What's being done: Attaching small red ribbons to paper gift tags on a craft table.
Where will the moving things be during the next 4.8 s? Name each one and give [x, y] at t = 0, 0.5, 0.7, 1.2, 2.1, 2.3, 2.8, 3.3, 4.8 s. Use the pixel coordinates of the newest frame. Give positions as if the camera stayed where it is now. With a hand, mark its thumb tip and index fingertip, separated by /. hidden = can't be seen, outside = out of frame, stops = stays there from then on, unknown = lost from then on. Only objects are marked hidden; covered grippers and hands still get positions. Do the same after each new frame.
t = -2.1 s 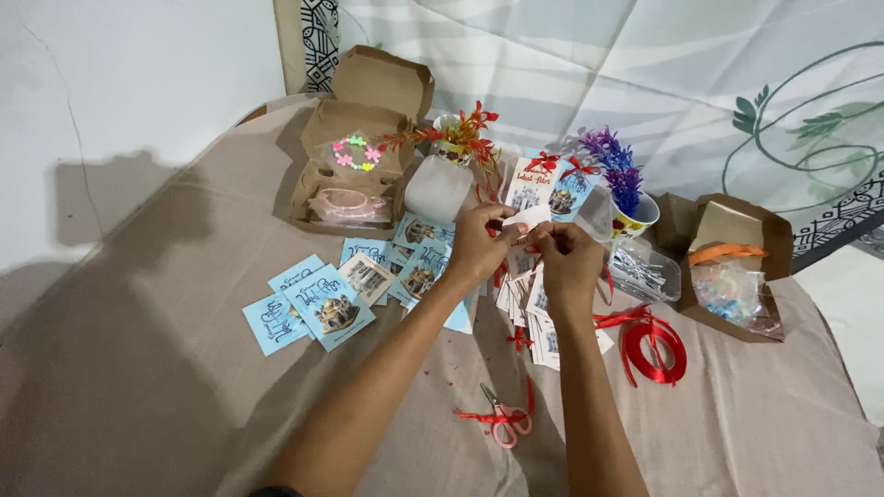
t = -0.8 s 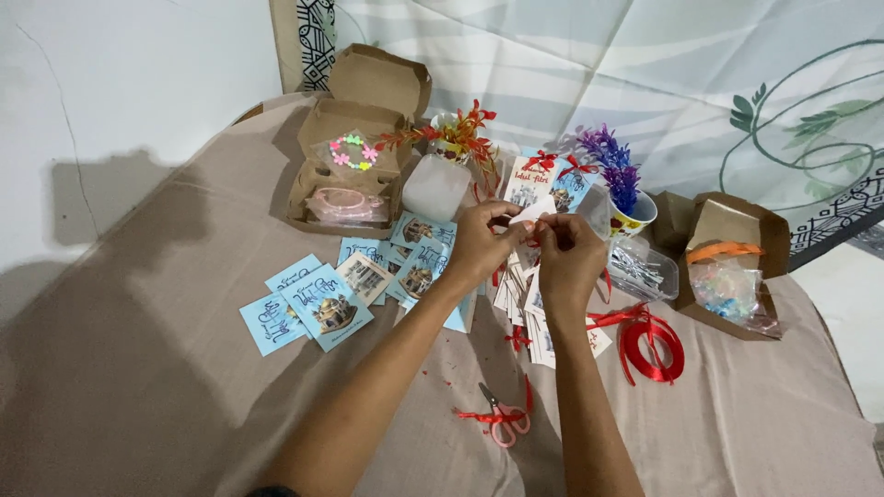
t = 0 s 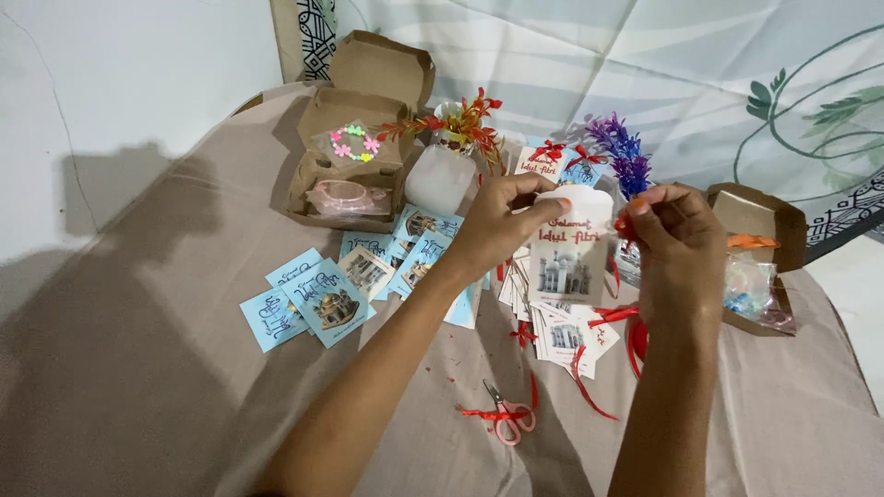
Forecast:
cream Idul Fitri envelope: [570, 246] [591, 227] [582, 213] [574, 203] [564, 206] [559, 203] [567, 202] [570, 199] [564, 191]
small red ribbon bow: [626, 228] [655, 230] [634, 226] [576, 222] [565, 224] [558, 224] [573, 225] [579, 224] [570, 208]
left hand: [567, 202]/[572, 209] [583, 196]/[585, 190] [577, 189]/[579, 177] [571, 186]/[569, 183] [563, 191]/[558, 190] [558, 190]/[551, 188] [563, 188]/[561, 186] [576, 192]/[570, 191] [563, 195]/[565, 182]
right hand: [635, 204]/[643, 199] [667, 201]/[667, 194] [647, 211]/[643, 203] [587, 199]/[588, 190] [567, 205]/[568, 193] [562, 208]/[563, 197] [577, 202]/[577, 196] [585, 202]/[596, 192] [576, 201]/[573, 183]

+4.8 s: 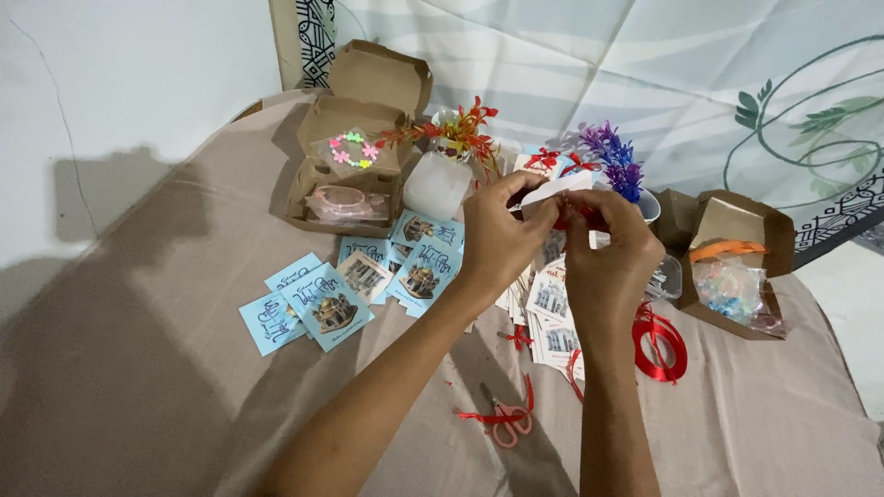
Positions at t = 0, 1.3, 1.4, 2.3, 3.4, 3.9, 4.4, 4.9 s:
cream Idul Fitri envelope: [559, 197] [567, 202] [567, 202] [573, 204] [562, 240] [559, 246] stops
left hand: [558, 201]/[560, 189] [577, 201]/[575, 198] [574, 200]/[573, 196] [581, 205]/[577, 203] [558, 189]/[561, 204] [563, 188]/[567, 201] [558, 185]/[566, 201] [571, 201]/[572, 191]
right hand: [570, 207]/[568, 190] [582, 205]/[584, 194] [582, 203]/[584, 192] [589, 210]/[613, 189] [592, 212]/[610, 188] [585, 215]/[594, 203] [581, 210]/[583, 206] [587, 205]/[589, 197]

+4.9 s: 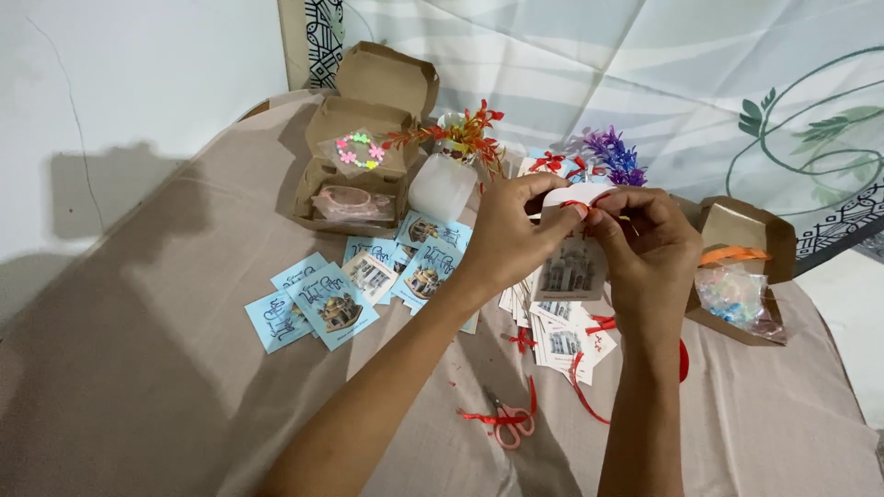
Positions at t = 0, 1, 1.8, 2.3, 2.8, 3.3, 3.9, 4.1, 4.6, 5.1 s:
cream Idul Fitri envelope: [572, 251] [577, 257] [575, 260] [575, 259] [573, 242] [565, 236] [557, 229] [557, 229] [565, 256] [567, 258]
small red ribbon bow: [579, 208] [590, 211] [596, 211] [595, 212] [591, 196] [586, 196] [575, 195] [573, 190] [590, 212] [592, 215]
left hand: [579, 204]/[580, 195] [587, 213]/[590, 201] [592, 214]/[593, 196] [593, 218]/[596, 203] [564, 197]/[568, 187] [565, 191]/[574, 174] [570, 190]/[565, 173] [568, 188]/[566, 178] [582, 211]/[584, 203] [594, 219]/[592, 201]
right hand: [595, 208]/[596, 201] [608, 215]/[619, 188] [602, 212]/[612, 195] [599, 209]/[602, 200] [639, 192]/[643, 188] [598, 196]/[606, 198] [576, 209]/[577, 212] [576, 206]/[580, 207] [641, 196]/[632, 192] [606, 203]/[605, 198]

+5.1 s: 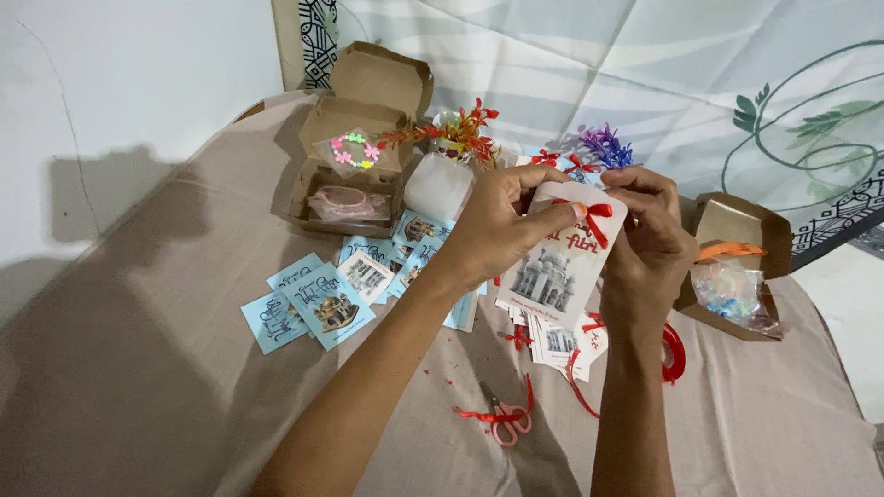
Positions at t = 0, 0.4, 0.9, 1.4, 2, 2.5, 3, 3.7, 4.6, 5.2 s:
cream Idul Fitri envelope: [559, 255] [544, 250] [547, 244] [542, 240] [552, 233] [562, 236] [559, 239] [556, 238] [554, 238] [550, 233]
small red ribbon bow: [584, 213] [571, 211] [569, 197] [562, 191] [564, 193] [580, 199] stops
left hand: [586, 216]/[584, 198] [571, 207]/[570, 193] [562, 198]/[562, 187] [552, 195]/[557, 182] [555, 192]/[558, 190] [571, 203]/[576, 191] [561, 203]/[577, 184] [568, 187]/[572, 170] [565, 187]/[566, 174] [546, 180]/[552, 160]
right hand: [598, 200]/[597, 195] [580, 209]/[571, 195] [563, 212]/[569, 194] [562, 208]/[555, 197] [613, 194]/[618, 184] [584, 196]/[602, 184] [583, 198]/[601, 181] [579, 196]/[591, 174] [574, 203]/[578, 193] [601, 200]/[600, 182]

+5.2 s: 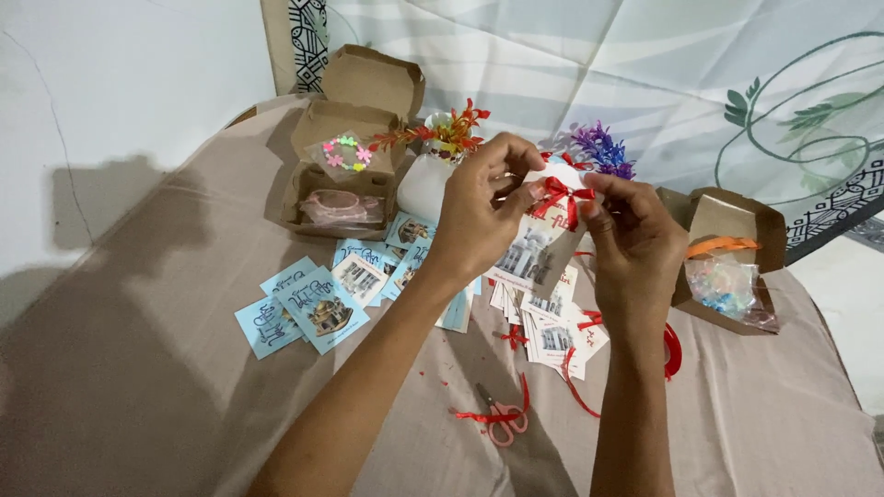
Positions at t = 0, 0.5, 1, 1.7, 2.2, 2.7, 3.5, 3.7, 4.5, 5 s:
cream Idul Fitri envelope: [540, 232] [538, 236] [543, 229] [540, 236] [541, 236] [544, 237] [570, 201] [630, 191] [562, 201] [561, 197]
small red ribbon bow: [565, 196] [561, 203] [568, 203] [563, 204] [563, 203] [561, 202] [588, 174] [662, 162] [567, 172] [569, 172]
left hand: [535, 180]/[540, 159] [535, 187]/[544, 183] [543, 200]/[554, 185] [542, 201]/[553, 182] [527, 212]/[534, 183] [558, 216]/[548, 184] [554, 216]/[528, 169] [539, 236]/[533, 237] [533, 272]/[538, 263] [530, 272]/[536, 266]
right hand: [590, 198]/[588, 181] [584, 209]/[578, 189] [591, 211]/[586, 195] [588, 211]/[583, 198] [581, 214]/[582, 211] [587, 217]/[578, 215] [579, 238]/[584, 234] [638, 218]/[642, 221] [578, 209]/[588, 206] [565, 210]/[575, 211]

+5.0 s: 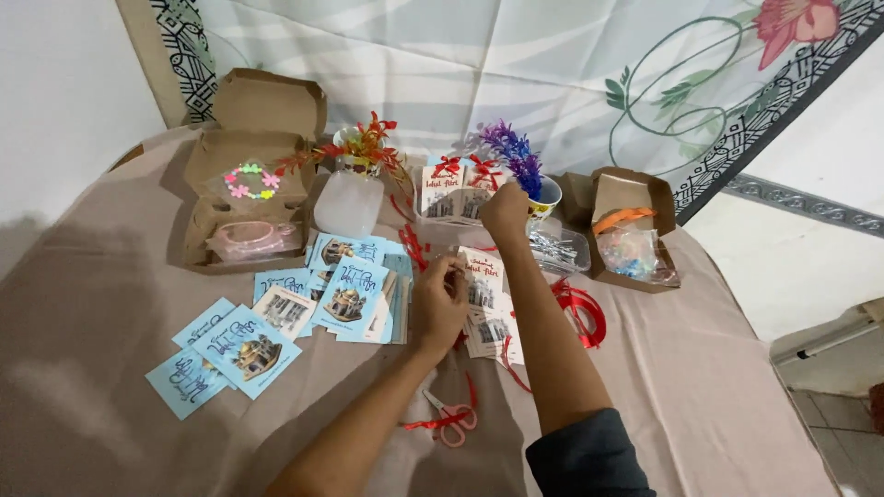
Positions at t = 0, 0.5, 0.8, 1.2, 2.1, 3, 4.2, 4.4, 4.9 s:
blue Idul Fitri envelope: [349, 297] [349, 297] [349, 297] [349, 297] hidden [393, 325] [379, 318] stops
left hand: [459, 273]/[464, 266] [459, 275]/[462, 271] [457, 276]/[461, 273] [454, 277]/[459, 272] [366, 276]/[361, 269] [397, 282]/[398, 280] [451, 331]/[457, 322] [449, 319]/[456, 314] [454, 326]/[465, 315]
right hand: [487, 206]/[497, 206] [494, 199]/[499, 196] [511, 236]/[517, 239] [485, 269]/[501, 260] [488, 259]/[491, 254] [565, 242]/[566, 238] [562, 245]/[554, 240] [581, 251]/[566, 240] [553, 237]/[550, 228]

